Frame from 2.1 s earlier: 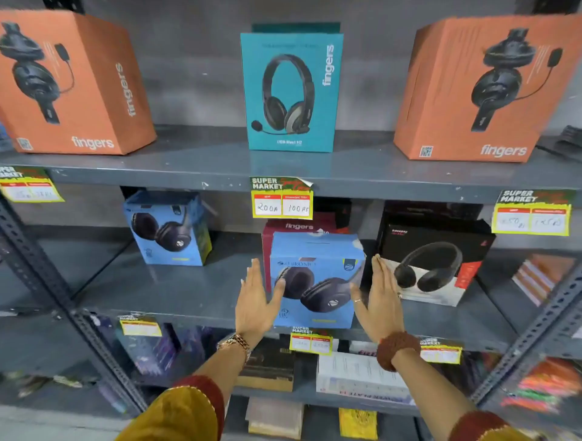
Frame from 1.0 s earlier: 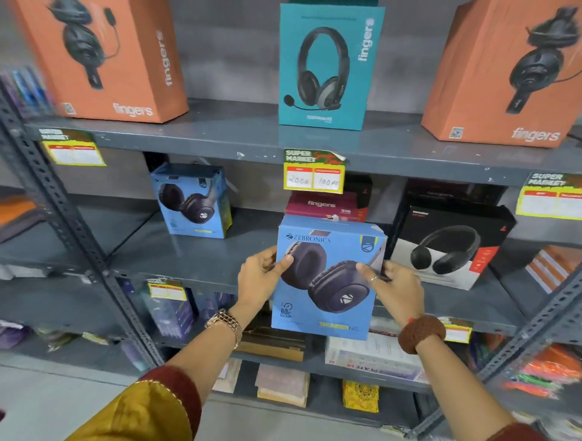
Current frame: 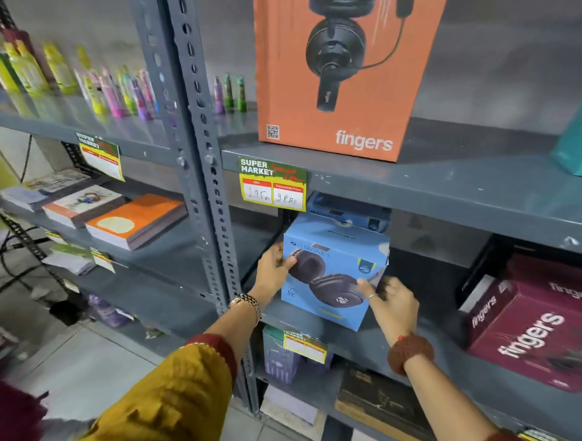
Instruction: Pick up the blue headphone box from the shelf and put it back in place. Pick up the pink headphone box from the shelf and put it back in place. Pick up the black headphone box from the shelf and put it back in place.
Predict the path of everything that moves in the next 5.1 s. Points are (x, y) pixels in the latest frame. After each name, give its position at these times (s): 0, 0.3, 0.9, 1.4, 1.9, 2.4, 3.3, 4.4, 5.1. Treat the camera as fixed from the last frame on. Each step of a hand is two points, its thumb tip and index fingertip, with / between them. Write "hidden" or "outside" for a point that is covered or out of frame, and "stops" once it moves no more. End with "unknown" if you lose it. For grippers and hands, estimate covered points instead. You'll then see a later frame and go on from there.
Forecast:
pink headphone box: (535, 331) (535, 331) (535, 331) (569, 341) (573, 361) (557, 402) (444, 315) (437, 316) (437, 316)
left hand: (293, 260)/(289, 257) (295, 264)/(289, 253) (385, 335)/(390, 338) (533, 321)/(511, 308) (519, 337)/(514, 313) (495, 365)/(490, 338) (403, 349)/(395, 317) outside outside
right hand: (360, 281)/(370, 284) (365, 291)/(375, 281) (554, 405)/(552, 396) outside outside outside (498, 350)/(503, 312) outside outside

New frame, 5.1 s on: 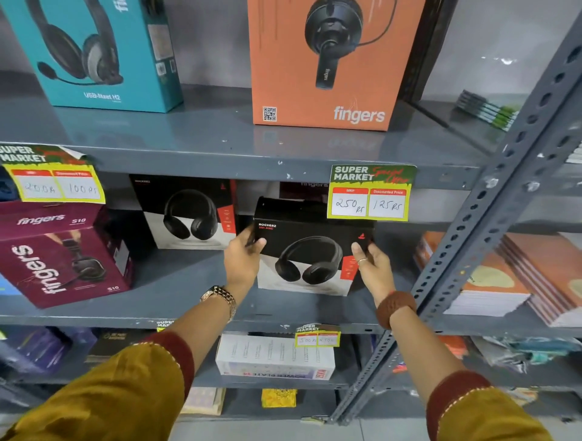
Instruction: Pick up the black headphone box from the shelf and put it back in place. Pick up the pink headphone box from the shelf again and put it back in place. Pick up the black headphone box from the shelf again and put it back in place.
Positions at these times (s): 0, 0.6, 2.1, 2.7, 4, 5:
pink headphone box: (62, 256) (62, 256) (62, 256) (54, 256) (316, 268) (314, 261)
black and white headphone box: (309, 253) (277, 295) (176, 247) stops
left hand: (262, 240)/(256, 227) (214, 266)/(213, 256) (12, 294)/(14, 279) outside (262, 250)/(281, 243) (119, 270)/(135, 261)
right hand: (354, 243)/(359, 239) (329, 263)/(329, 270) (132, 260)/(127, 244) (62, 245)/(83, 228) (364, 259)/(360, 256) (299, 243)/(305, 221)

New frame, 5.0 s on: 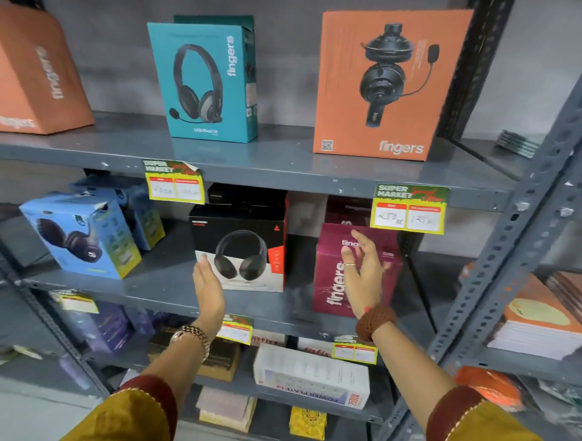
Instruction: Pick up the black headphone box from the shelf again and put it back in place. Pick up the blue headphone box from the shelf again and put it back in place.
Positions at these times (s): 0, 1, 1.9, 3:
blue headphone box: (78, 238) (78, 238) (78, 238) (100, 239)
left hand: (201, 257)/(209, 255) (167, 227)/(188, 232) (59, 255)/(82, 261) (1, 213)/(31, 213)
right hand: (344, 249)/(350, 232) (273, 239)/(277, 254) (184, 259)/(196, 265) (93, 226)/(110, 229)

